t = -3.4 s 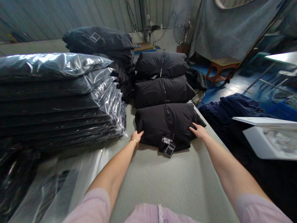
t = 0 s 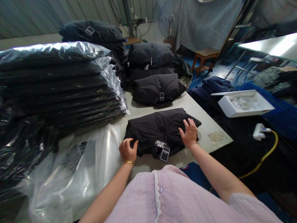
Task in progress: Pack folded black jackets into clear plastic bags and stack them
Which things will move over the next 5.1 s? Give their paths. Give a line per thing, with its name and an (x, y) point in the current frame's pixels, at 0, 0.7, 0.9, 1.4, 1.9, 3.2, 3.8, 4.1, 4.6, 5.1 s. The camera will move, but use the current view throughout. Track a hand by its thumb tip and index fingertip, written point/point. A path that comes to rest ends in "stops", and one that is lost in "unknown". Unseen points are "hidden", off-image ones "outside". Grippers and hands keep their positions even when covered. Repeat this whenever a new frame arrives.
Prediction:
barcode label strip with red and white card: hidden hidden hidden hidden (27, 219) (52, 200) (60, 183) stops
left hand: (136, 141)/(132, 139) (149, 145)/(146, 136) (141, 153)/(141, 143) (89, 163)/(88, 154) (42, 191)/(21, 202) (72, 177)/(68, 179) (100, 163)/(98, 155) (100, 166)/(96, 157) (116, 156)/(113, 147) (149, 150)/(149, 139)
right hand: (180, 129)/(185, 121) (168, 135)/(170, 126) (168, 134)/(170, 127) (125, 150)/(124, 139) (97, 170)/(92, 158) (96, 171)/(97, 167) (112, 168)/(107, 160) (113, 168)/(106, 160) (128, 153)/(122, 148) (167, 154)/(163, 142)

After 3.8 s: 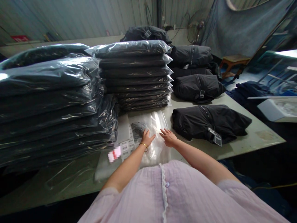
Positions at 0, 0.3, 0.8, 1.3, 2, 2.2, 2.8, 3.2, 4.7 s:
left hand: (155, 135)/(150, 130) (155, 137)/(150, 130) (172, 130)/(168, 123) (200, 130)/(200, 121) (198, 131)/(197, 124) (206, 124)/(204, 122) (208, 121)/(204, 121) (207, 121)/(203, 122) (203, 121)/(200, 123)
right hand: (165, 141)/(159, 134) (167, 140)/(160, 133) (186, 128)/(180, 123) (219, 135)/(213, 126) (217, 120)/(216, 120) (214, 119)/(215, 120) (215, 130)/(211, 124) (211, 130)/(209, 122) (220, 126)/(220, 124)

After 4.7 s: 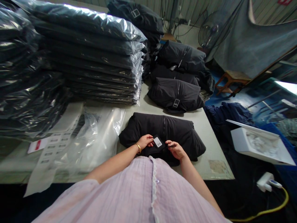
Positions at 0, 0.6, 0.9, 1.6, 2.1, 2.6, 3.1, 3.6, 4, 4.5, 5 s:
folded black jacket with hang tags: (163, 134) (162, 135) (162, 135) (163, 135) (162, 133) (162, 133) (162, 133) (163, 134) (163, 135) (162, 135) (162, 141)
left hand: (155, 138)/(153, 139) (155, 137)/(153, 136) (160, 156)/(161, 145) (156, 148)/(164, 143) (159, 136)/(161, 135) (158, 136)/(159, 135) (158, 136)/(159, 135) (155, 143)/(160, 141) (154, 147)/(159, 138) (144, 138)/(145, 128) (142, 140)/(142, 133)
right hand: (169, 149)/(170, 147) (165, 142)/(168, 138) (170, 142)/(171, 139) (171, 157)/(168, 157) (167, 147)/(164, 145) (162, 142)/(161, 141) (162, 141)/(161, 141) (165, 157)/(163, 155) (172, 141)/(175, 138) (168, 140)/(174, 133) (170, 139)/(173, 133)

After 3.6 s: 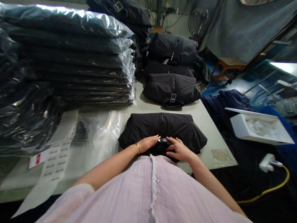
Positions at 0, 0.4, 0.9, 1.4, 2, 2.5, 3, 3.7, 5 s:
folded black jacket with hang tags: (162, 132) (163, 133) (161, 131) (162, 136) (161, 140) stops
clear plastic bag: hidden hidden hidden hidden (95, 144) (95, 144) (96, 142) (101, 142) (126, 123)
left hand: (156, 141)/(161, 138) (156, 145)/(159, 135) (145, 137)/(144, 127) (142, 139)/(142, 133) (137, 165)/(141, 152) (98, 146)/(96, 138) (96, 150)/(95, 139) (81, 142)/(78, 137) (118, 136)/(119, 125)
right hand: (167, 154)/(166, 152) (173, 137)/(175, 134) (169, 137)/(174, 128) (170, 135)/(173, 129) (163, 141)/(168, 130) (132, 139)/(132, 133) (109, 145)/(111, 147) (120, 134)/(120, 134) (172, 128)/(169, 129)

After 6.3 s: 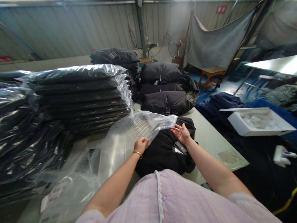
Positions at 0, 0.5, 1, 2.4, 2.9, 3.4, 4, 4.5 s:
clear plastic bag: (137, 132) (134, 143) (139, 146) (152, 139) (154, 139) (150, 124) (153, 126) (148, 116)
left hand: (149, 140)/(148, 142) (155, 139)/(153, 137) (156, 140)/(153, 140) (148, 130)/(147, 135) (154, 134)/(154, 137) (134, 126)/(129, 127) (126, 148)/(125, 138) (118, 139)/(114, 133)
right hand: (180, 123)/(174, 126) (154, 136)/(156, 137) (158, 137)/(160, 138) unknown

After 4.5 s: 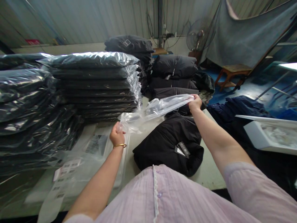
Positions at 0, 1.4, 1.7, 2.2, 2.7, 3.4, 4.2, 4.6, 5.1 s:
folded black jacket with hang tags: (169, 144) (169, 144) (169, 144) (169, 144) (171, 146) (161, 147) (162, 149) stops
clear plastic bag: (154, 111) (148, 117) (151, 119) (153, 123) (153, 116) (152, 116) (155, 121) (157, 121) (157, 117)
left hand: (122, 130)/(119, 124) (132, 150)/(136, 148) (134, 153)/(138, 149) unknown

